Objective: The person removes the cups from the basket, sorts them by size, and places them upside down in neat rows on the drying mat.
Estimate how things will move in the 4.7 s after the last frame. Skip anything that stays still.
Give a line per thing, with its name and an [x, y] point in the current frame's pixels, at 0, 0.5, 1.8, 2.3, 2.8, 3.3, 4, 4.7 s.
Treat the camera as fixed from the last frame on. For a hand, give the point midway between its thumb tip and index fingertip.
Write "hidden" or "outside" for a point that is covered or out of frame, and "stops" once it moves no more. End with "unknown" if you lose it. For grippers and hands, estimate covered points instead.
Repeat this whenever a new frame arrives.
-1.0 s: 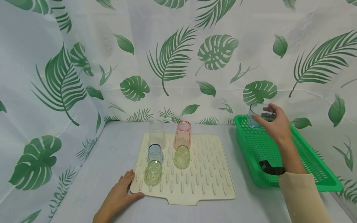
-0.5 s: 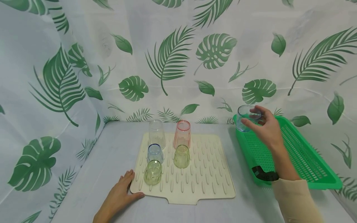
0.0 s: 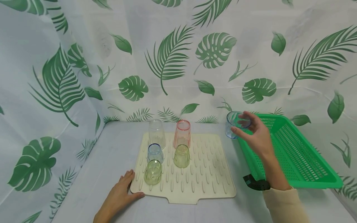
clear blue-rimmed cup: [237, 125] [228, 132] [215, 144] [204, 149] [194, 158] [186, 164] [183, 168] [181, 163]
left hand: [146, 181] [146, 181] [153, 164] [169, 159] [185, 159] [189, 163] [189, 165] [182, 161]
right hand: [244, 120] [235, 128] [222, 141] [211, 148] [201, 157] [193, 163] [190, 168] [190, 168]

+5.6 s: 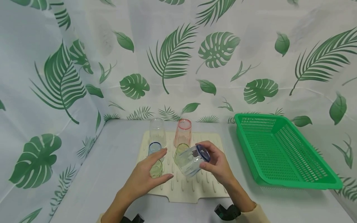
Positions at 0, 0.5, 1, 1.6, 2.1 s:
clear blue-rimmed cup: [192, 160] [193, 161] [188, 168] [183, 175] [183, 175]
left hand: [176, 163] [155, 166] [147, 176] [148, 181] [147, 181]
right hand: [203, 153] [200, 155] [193, 162] [188, 169] [188, 170]

